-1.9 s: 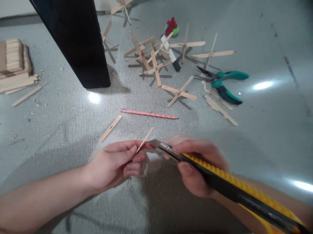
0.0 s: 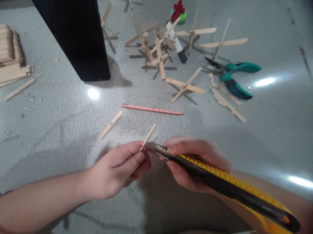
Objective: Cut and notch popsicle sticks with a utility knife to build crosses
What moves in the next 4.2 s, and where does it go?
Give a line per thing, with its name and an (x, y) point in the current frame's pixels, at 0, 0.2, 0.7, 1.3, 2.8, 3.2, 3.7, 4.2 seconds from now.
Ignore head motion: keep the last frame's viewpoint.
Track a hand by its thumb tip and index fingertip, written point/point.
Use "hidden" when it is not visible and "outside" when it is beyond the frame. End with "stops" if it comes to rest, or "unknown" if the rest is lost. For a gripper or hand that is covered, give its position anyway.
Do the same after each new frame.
yellow and black utility knife: (223, 185) (222, 184) (230, 185) (226, 157) (224, 185) (221, 182) (228, 181) hidden
left hand: (148, 152)/(149, 167) (147, 152)/(148, 169) (144, 146)/(156, 148) (146, 151)/(148, 160) (143, 146)/(141, 146) (145, 148)/(143, 147) (140, 145)/(144, 145) (137, 145)/(146, 147)
right hand: (167, 162)/(166, 152) (166, 163)/(166, 153) (174, 166)/(175, 154) (207, 170)/(162, 141) (172, 165)/(166, 152) (169, 163)/(162, 149) (174, 170)/(169, 155) unknown

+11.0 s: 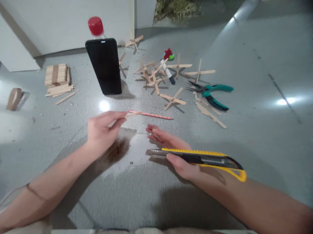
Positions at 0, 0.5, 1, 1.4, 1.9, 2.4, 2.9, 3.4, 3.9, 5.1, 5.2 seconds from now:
yellow and black utility knife: (198, 159) (185, 147) (167, 146) (163, 138) (168, 136) stops
notched popsicle stick: (128, 114) (105, 134) (117, 150) (131, 153) (155, 151) (164, 158) (167, 154) (152, 157) (155, 165) (166, 186) (166, 186)
notched popsicle stick: (121, 121) (121, 121) (121, 121) (121, 121) (120, 121) (119, 121) (127, 130) (137, 143) (139, 148) (148, 162) (145, 162)
left hand: (124, 119)/(126, 116) (106, 136)/(107, 136) (121, 160)/(116, 150) (133, 157)/(130, 147) (136, 142)/(131, 132) (124, 125)/(119, 118) (131, 144)/(128, 133) (141, 163)/(138, 150) (145, 171)/(142, 155) (149, 179)/(146, 167) (147, 177)/(145, 164)
right hand: (167, 155)/(155, 133) (157, 149)/(160, 144) (171, 167)/(165, 150) (172, 148)/(169, 142) (160, 164)/(157, 152) (161, 169)/(156, 149) (169, 156)/(158, 147) (155, 168)/(155, 167) (159, 174)/(160, 176) (162, 193)/(160, 188) (163, 193)/(164, 190)

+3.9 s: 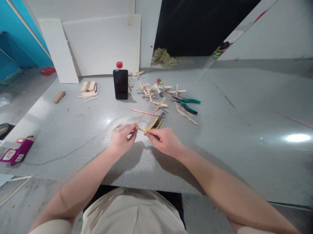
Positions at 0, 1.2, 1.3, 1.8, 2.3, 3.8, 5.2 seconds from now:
notched popsicle stick: (145, 131) (150, 137) (149, 136) (148, 137) (147, 137) (147, 137) (144, 137)
notched popsicle stick: (136, 126) (142, 136) (141, 136) (143, 137) stops
left hand: (138, 132)/(138, 126) (141, 136)/(140, 134) (140, 136)/(139, 133) (142, 135)/(140, 135) (146, 139)/(144, 137) (147, 140)/(146, 132) (148, 143)/(146, 135)
right hand: (147, 135)/(148, 142) (147, 139)/(146, 140) (147, 139)/(148, 141) (148, 139)/(152, 146) (148, 139)/(151, 146) (150, 140)/(154, 147) (149, 141)/(150, 147)

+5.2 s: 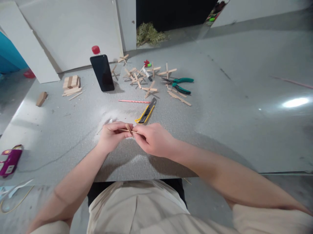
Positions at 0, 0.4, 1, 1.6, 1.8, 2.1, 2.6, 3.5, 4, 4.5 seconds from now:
notched popsicle stick: (130, 131) (132, 130) (133, 129) (131, 133) (130, 134) (129, 134) (120, 119) (108, 103) (107, 103) (105, 107)
notched popsicle stick: (129, 130) (131, 128) (131, 129) (130, 133) (131, 134) (131, 134) (121, 119) (111, 104) (111, 101) (108, 108)
left hand: (134, 136)/(132, 127) (131, 132)/(129, 125) (131, 133)/(129, 127) (130, 134)/(130, 131) (130, 134)/(130, 131) (130, 134)/(131, 131) (119, 118)/(118, 118) (107, 103)/(107, 101) (106, 102)/(106, 101) (102, 105)/(101, 105)
right hand: (135, 134)/(138, 140) (136, 132)/(139, 138) (136, 132)/(136, 135) (134, 135)/(133, 136) (134, 135)/(132, 136) (133, 135)/(132, 136) (137, 123)/(135, 121) (141, 119)/(140, 117) stops

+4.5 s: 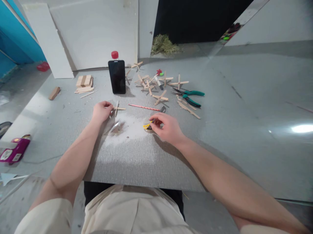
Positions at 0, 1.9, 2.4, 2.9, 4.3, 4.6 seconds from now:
plain popsicle stick: (87, 95) (88, 94) (86, 89) (116, 106) hidden (126, 115)
left hand: (113, 105)/(111, 105) (88, 94)/(85, 91) (95, 94)/(91, 90) (118, 114)/(118, 110) unknown

